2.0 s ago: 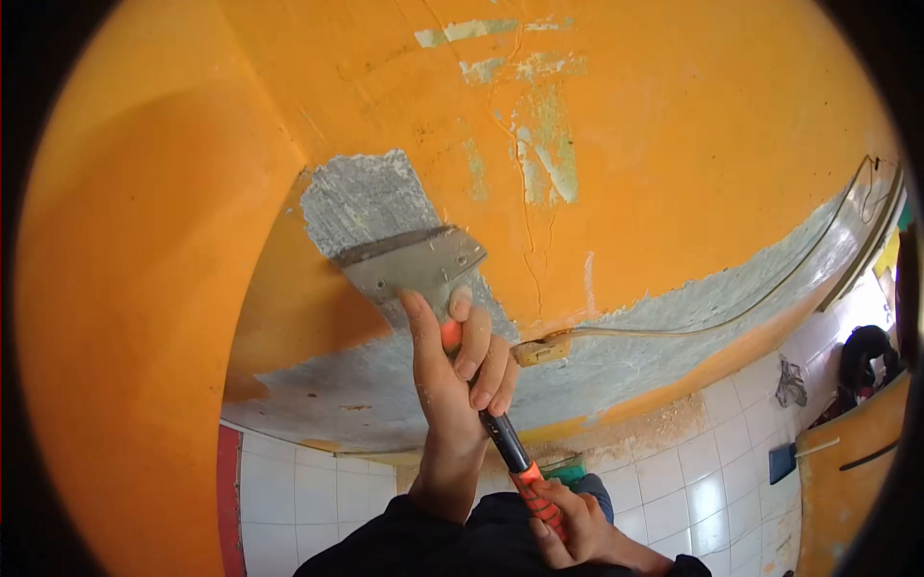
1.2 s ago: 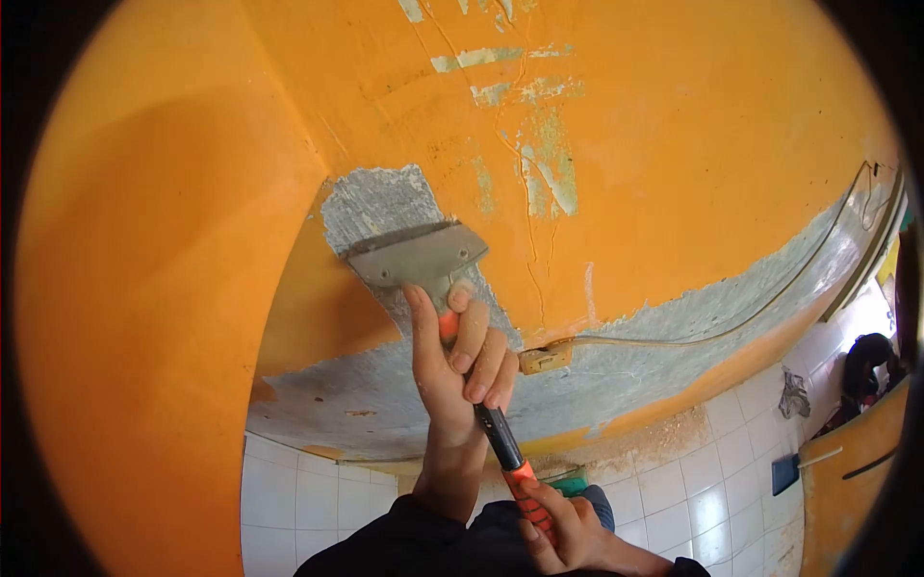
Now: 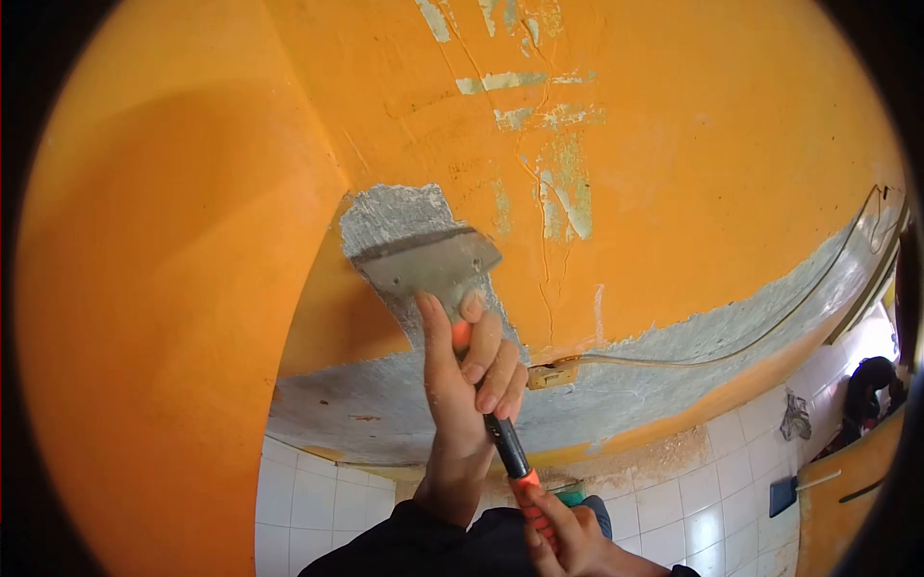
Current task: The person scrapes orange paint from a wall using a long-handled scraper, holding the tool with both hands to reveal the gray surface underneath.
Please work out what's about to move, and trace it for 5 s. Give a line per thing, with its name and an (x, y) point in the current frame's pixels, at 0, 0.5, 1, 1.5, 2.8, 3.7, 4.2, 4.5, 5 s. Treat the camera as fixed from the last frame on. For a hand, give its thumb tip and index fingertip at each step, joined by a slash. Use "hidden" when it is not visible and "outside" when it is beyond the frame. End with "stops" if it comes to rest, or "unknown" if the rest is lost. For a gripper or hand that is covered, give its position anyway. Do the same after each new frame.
wide metal scraper with black and orange handle: (461, 335) (456, 336) (448, 324) (444, 311) (520, 409) (521, 410) (522, 408) (518, 401) (520, 408)
left hand: (416, 302)/(474, 316) (410, 302)/(470, 319) (393, 286)/(456, 305) (388, 276)/(460, 294) (500, 385)/(529, 404) stops
right hand: (538, 537)/(536, 491) (534, 535)/(532, 489) (532, 536)/(531, 488) (530, 527)/(526, 479) (550, 496)/(552, 473) (554, 499)/(555, 474) (567, 498)/(565, 472) (566, 499)/(565, 471) (557, 505)/(559, 477)

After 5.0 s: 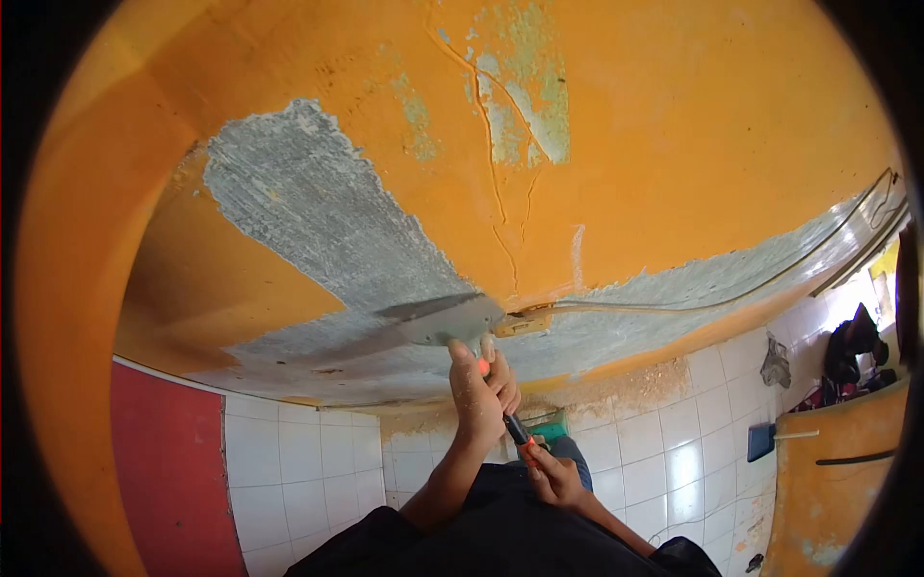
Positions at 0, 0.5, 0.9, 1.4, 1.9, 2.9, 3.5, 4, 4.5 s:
wide metal scraper with black and orange handle: (484, 368) (482, 367) (485, 369) (479, 366) (476, 364) (446, 350) (441, 350) (426, 346) (405, 339)
left hand: (447, 346)/(492, 361) (442, 340)/(489, 360) (442, 345)/(489, 363) (442, 341)/(489, 361) (431, 332)/(481, 356) (394, 321)/(456, 348) (390, 329)/(446, 347) (377, 323)/(426, 344) (353, 315)/(402, 342)
right hand: (532, 469)/(532, 441) (529, 473)/(529, 443) (533, 479)/(533, 449) (526, 475)/(526, 446) (525, 474)/(527, 445) (519, 491)/(519, 454) (510, 512)/(518, 464) (502, 506)/(503, 484) (503, 520)/(506, 499)

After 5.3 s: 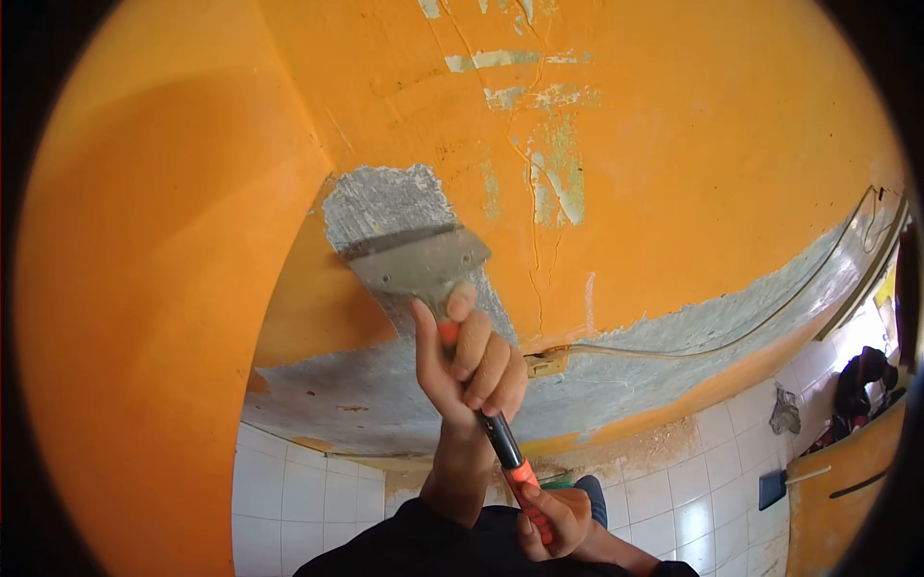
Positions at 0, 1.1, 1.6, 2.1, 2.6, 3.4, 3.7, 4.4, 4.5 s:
wide metal scraper with black and orange handle: (448, 333) (448, 331) (450, 329) (442, 320) (443, 321) (432, 305) (459, 327) (512, 408) (513, 408)
left hand: (410, 304)/(458, 313) (410, 297)/(459, 308) (410, 294)/(464, 305) (401, 282)/(451, 294) (399, 285)/(449, 296) (384, 268)/(435, 272) (416, 299)/(467, 310) (488, 390)/(524, 400) (490, 391)/(524, 401)
right hand: (526, 517)/(528, 484) (532, 520)/(534, 488) (528, 522)/(534, 486) (528, 517)/(532, 482) (528, 518)/(535, 486) (528, 512)/(534, 479) (531, 509)/(542, 477) (539, 501)/(547, 478) (541, 502)/(547, 480)

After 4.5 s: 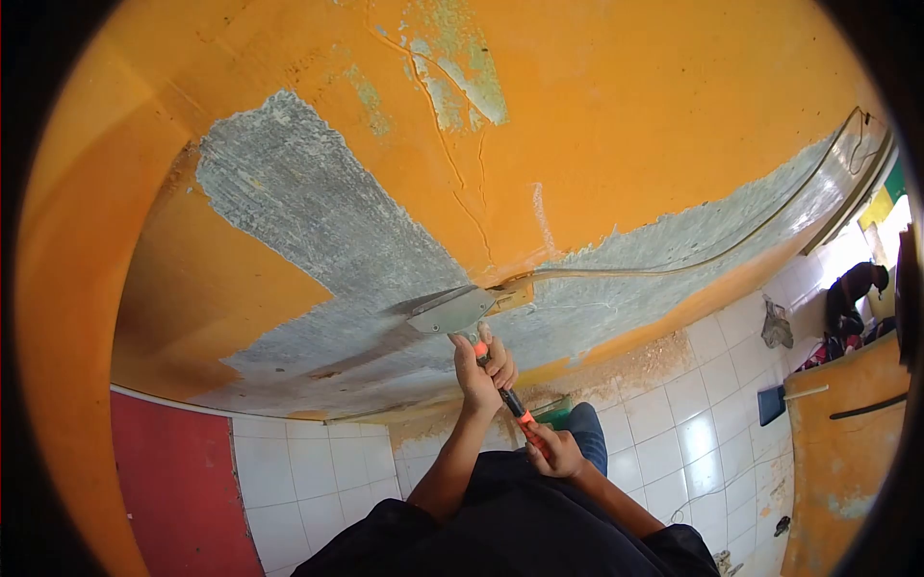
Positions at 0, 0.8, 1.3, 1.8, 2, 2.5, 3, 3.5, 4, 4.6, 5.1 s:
left hand: (448, 338)/(489, 343) (451, 335)/(491, 346) (447, 334)/(488, 344) (447, 337)/(488, 344) (446, 333)/(487, 342) (443, 333)/(486, 343) (448, 337)/(490, 344) (444, 335)/(488, 344) (438, 330)/(484, 339) (427, 324)/(478, 334) (428, 323)/(477, 332)

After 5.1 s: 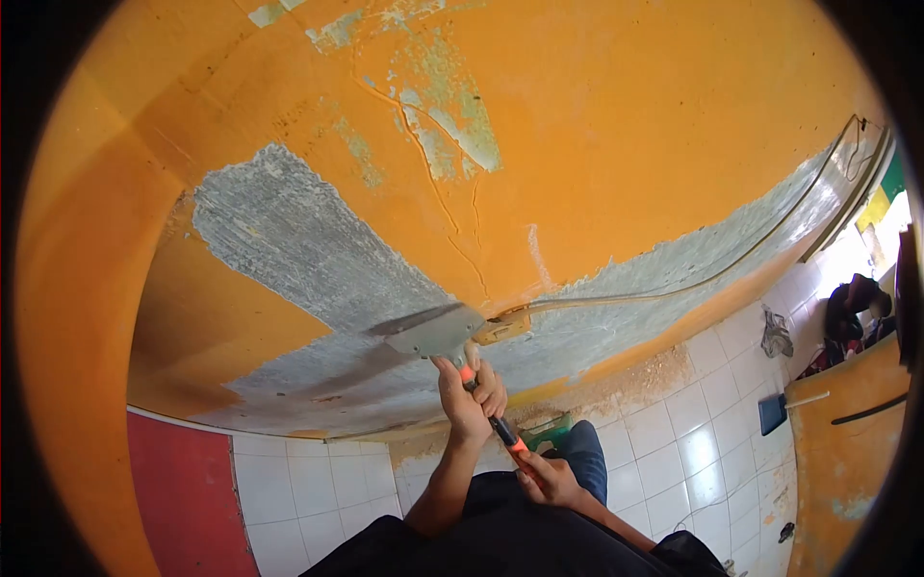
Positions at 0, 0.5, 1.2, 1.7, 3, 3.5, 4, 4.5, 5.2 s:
wide metal scraper with black and orange handle: (466, 375) (457, 371) (447, 367) (441, 362) (426, 359) (423, 359) (417, 354) (415, 356) (406, 345)
left hand: (425, 358)/(474, 366) (416, 354)/(467, 364) (401, 353)/(457, 365) (393, 346)/(451, 357) (377, 348)/(439, 358) (371, 342)/(433, 356) (356, 336)/(419, 352) (360, 338)/(420, 354) (345, 331)/(413, 343)
right hand: (520, 478)/(521, 450) (515, 482)/(516, 454) (513, 494)/(515, 459) (511, 492)/(513, 459) (516, 502)/(515, 465) (509, 503)/(512, 466) stops

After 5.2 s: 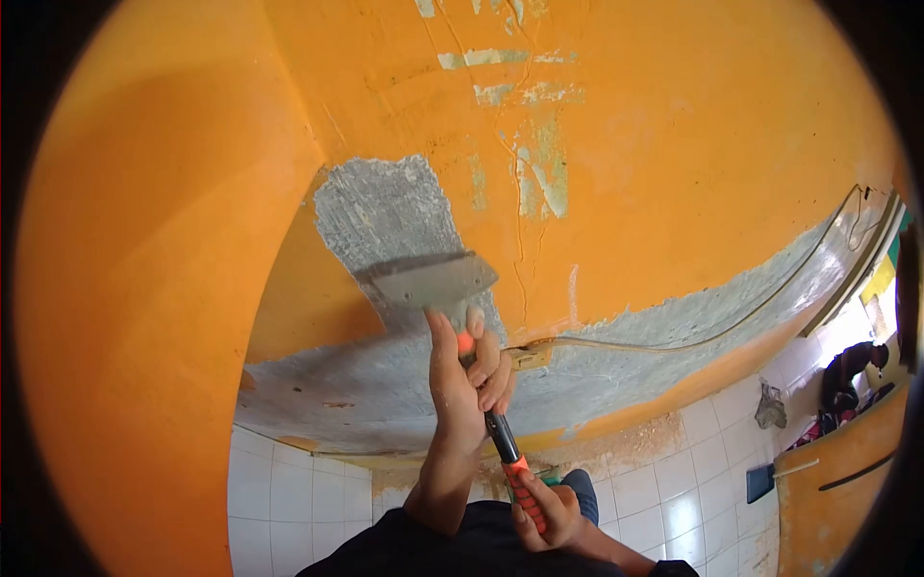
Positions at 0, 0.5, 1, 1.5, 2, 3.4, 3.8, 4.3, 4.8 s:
wide metal scraper with black and orange handle: (465, 343) (463, 341) (457, 342) (456, 328) (454, 332) (438, 298) (430, 286) stops
left hand: (425, 317)/(480, 337) (425, 316)/(478, 335) (419, 313)/(474, 334) (418, 297)/(472, 319) (414, 302)/(471, 322) (392, 266)/(455, 285) (389, 250)/(453, 269) (382, 242)/(447, 261) unknown

